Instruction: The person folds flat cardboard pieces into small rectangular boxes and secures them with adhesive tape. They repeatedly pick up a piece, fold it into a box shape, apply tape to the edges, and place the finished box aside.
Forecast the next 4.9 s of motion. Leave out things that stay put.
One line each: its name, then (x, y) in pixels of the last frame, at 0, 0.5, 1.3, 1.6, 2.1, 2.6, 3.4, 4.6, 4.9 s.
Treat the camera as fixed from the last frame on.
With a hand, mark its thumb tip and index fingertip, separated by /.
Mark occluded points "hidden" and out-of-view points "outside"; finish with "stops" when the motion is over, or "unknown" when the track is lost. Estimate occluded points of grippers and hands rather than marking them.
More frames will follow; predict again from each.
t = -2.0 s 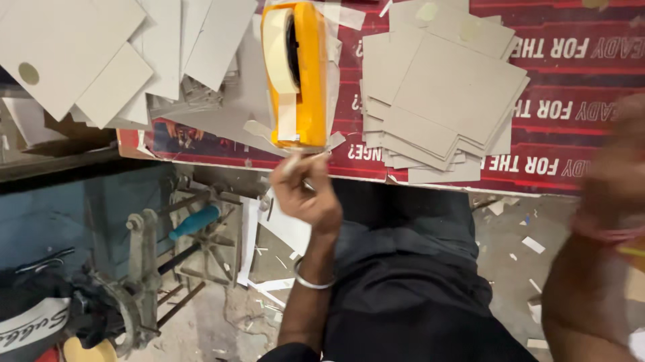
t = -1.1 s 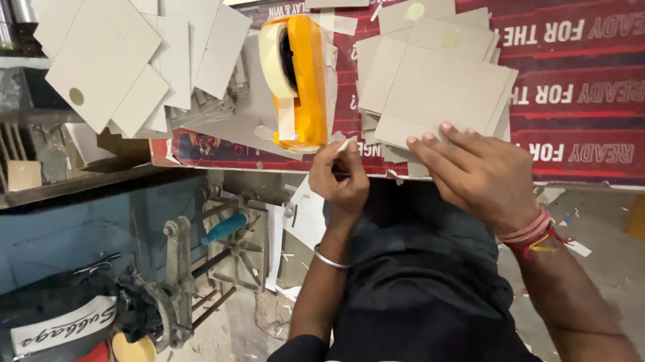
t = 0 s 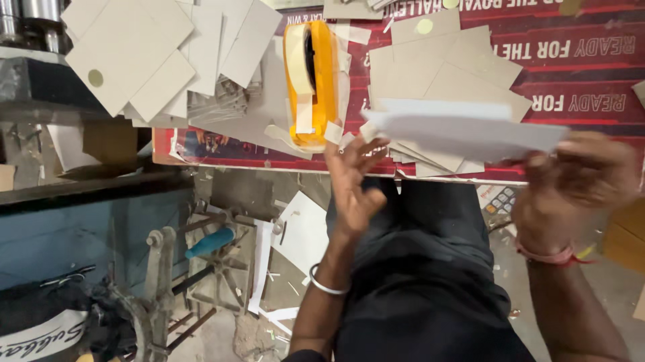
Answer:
grey cardboard box blank: (466, 133) (467, 174) (489, 173) (453, 199) (406, 182) (460, 213) (469, 117) (462, 124) (463, 123)
small piece of masking tape: (334, 132) (391, 132) (411, 155) (404, 141) (356, 149) (450, 128) (380, 117) (340, 171) (381, 156)
small piece of masking tape: (369, 131) (407, 131) (409, 154) (410, 163) (369, 136) (457, 139) (410, 117) (389, 155) (438, 174)
left hand: (387, 182)/(339, 128) (425, 187)/(395, 127) (432, 190)/(419, 147) (402, 193)/(414, 152) (401, 180)/(374, 146) (441, 184)/(447, 141) (430, 151)/(385, 101) (432, 176)/(353, 141) (434, 176)/(391, 142)
right hand: (528, 152)/(551, 155) (485, 182)/(489, 167) (496, 189)/(518, 144) (509, 181)/(538, 160) (441, 221)/(451, 185) (427, 264)/(449, 201) (429, 171)/(457, 111) (423, 165)/(448, 117) (422, 170)/(449, 115)

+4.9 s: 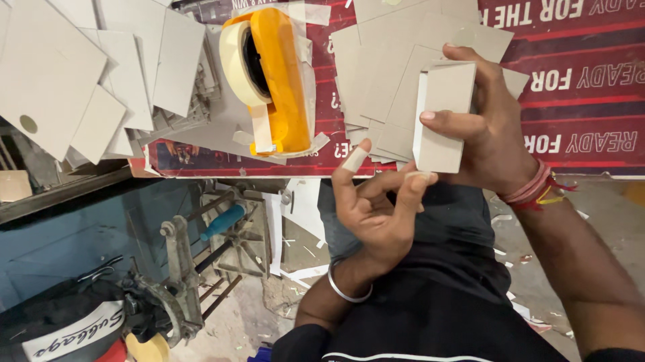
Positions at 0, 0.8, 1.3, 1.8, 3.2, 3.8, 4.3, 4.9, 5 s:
grey cardboard box blank: (444, 117) (447, 114) (447, 110) (444, 109) (450, 81) (450, 83) (446, 81) (416, 89) (416, 86)
small piece of masking tape: (355, 159) (393, 139) (397, 103) (382, 155) (383, 126) (391, 128) (394, 140) (406, 155) (430, 147)
small piece of masking tape: (419, 176) (438, 164) (437, 160) (436, 156) (453, 29) (457, 32) (450, 31) hidden hidden
left hand: (415, 179)/(365, 141) (435, 163)/(387, 125) (442, 141)/(401, 96) (455, 175)/(383, 144) (441, 147)/(404, 112) (445, 148)/(394, 102) (436, 141)/(397, 112) (407, 142)/(405, 122) (397, 149)/(413, 125)
right hand: (404, 167)/(425, 114) (403, 164)/(428, 110) (407, 154)/(426, 105) (404, 153)/(426, 105) (446, 137)/(451, 127) (448, 132)/(451, 125) (438, 134)/(442, 127) (428, 132)/(434, 128) (433, 131)/(435, 126)

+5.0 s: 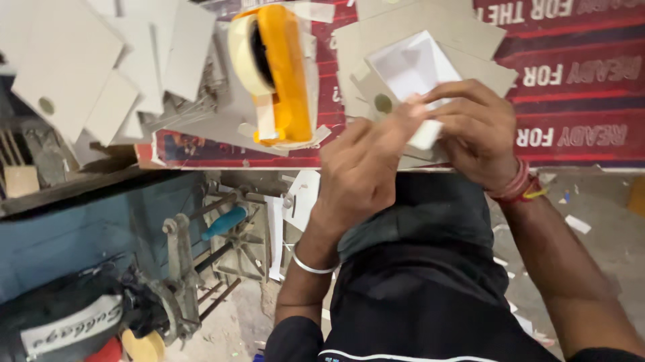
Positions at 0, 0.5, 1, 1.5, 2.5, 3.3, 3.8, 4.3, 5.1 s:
grey cardboard box blank: (413, 78) (467, 91) (446, 103) (441, 109) (440, 107) (439, 105) (425, 114) (440, 90) (443, 89)
small piece of masking tape: (425, 134) (379, 110) (378, 118) (417, 176) (428, 153) (423, 149) (377, 128) (447, 43) (453, 41)
left hand: (394, 138)/(408, 111) (425, 143)/(395, 108) (422, 162)/(387, 108) (415, 174)/(411, 166) (433, 163)/(401, 139) (434, 163)/(406, 139) (386, 141)/(362, 107) (442, 149)/(437, 119) (444, 142)/(442, 119)
right hand: (430, 125)/(431, 118) (426, 168)/(447, 103) (403, 153)/(419, 116) (399, 162)/(415, 118) (400, 157)/(414, 114) (396, 154)/(414, 107) (438, 131)/(461, 68) (426, 138)/(429, 120) (443, 134)/(457, 127)

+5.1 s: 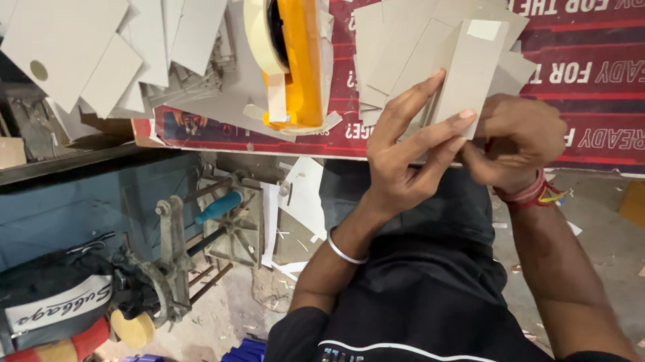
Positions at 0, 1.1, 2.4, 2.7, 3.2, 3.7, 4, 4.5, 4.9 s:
grey cardboard box blank: (467, 80) (473, 74) (472, 71) (467, 73) (472, 69) (477, 65) (471, 76) (460, 78) (450, 82)
small piece of masking tape: (484, 29) (495, 21) (494, 18) (488, 21) (493, 15) (503, 11) (496, 23) (479, 26) (467, 35)
small piece of masking tape: hidden (284, 127) (246, 137) (239, 123) (237, 110) (240, 111) (257, 174) (388, 123) (393, 107)
small piece of masking tape: hidden hidden (285, 129) (283, 125) (280, 126) (277, 137) (292, 159) (446, 143) (440, 134)
left hand: (464, 136)/(466, 112) (287, 122)/(298, 131) (290, 134)/(253, 123) (288, 131)/(245, 112) (280, 128)/(246, 102) (277, 138)/(246, 103) (317, 166)/(268, 149) (444, 150)/(402, 110) (442, 130)/(405, 96)
right hand: (459, 128)/(477, 122) (458, 128)/(483, 105) (455, 129)/(488, 106) (447, 131)/(477, 105) (454, 128)/(489, 105) (459, 131)/(498, 104) (454, 133)/(488, 108) (445, 136)/(475, 111) (439, 135)/(462, 113)

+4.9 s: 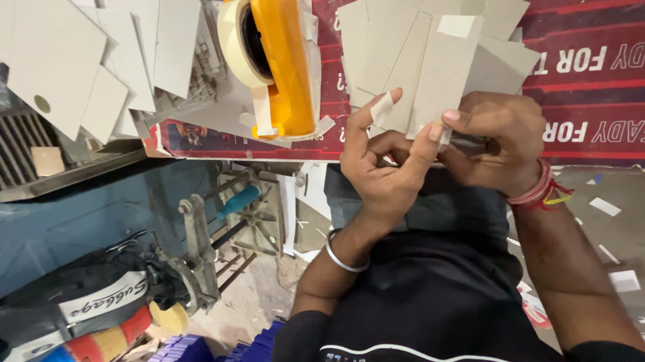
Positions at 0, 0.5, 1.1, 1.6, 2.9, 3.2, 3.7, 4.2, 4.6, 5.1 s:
grey cardboard box blank: (441, 78) (431, 78) (434, 77) (406, 98) (444, 105) stops
small piece of masking tape: (382, 109) (341, 130) (380, 100) (320, 99) (373, 123) (381, 119) (375, 116) (402, 141) (422, 160) (417, 157)
left hand: (435, 130)/(394, 97) (417, 142)/(355, 103) (440, 129)/(376, 83) (347, 117)/(327, 85) (431, 167)/(376, 108) (436, 168)/(391, 106) (430, 166)/(384, 100) (404, 172)/(412, 177) (418, 156)/(418, 184) (425, 166)/(411, 158)
right hand: (434, 134)/(454, 112) (419, 148)/(456, 110) (427, 140)/(473, 96) (402, 176)/(449, 114) (403, 159)/(421, 107) (406, 159)/(423, 106) (403, 164)/(417, 107) stops

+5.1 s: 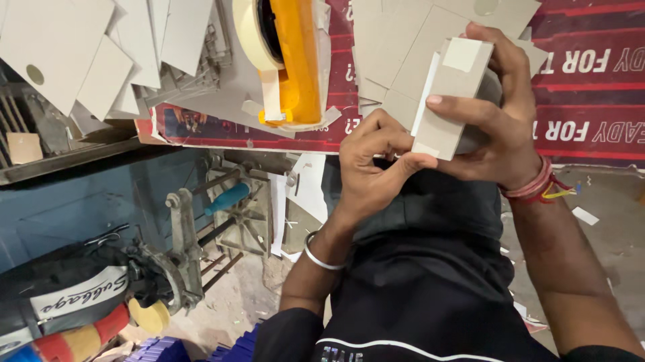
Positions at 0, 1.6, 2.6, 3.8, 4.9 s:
left hand: (432, 160)/(418, 151) (401, 125)/(405, 131) (412, 110)/(412, 113) (452, 137)/(443, 138) (442, 147)/(441, 145)
right hand: (409, 156)/(431, 100) (407, 149)/(432, 91) outside (541, 123)/(542, 123) (497, 141)/(504, 146)

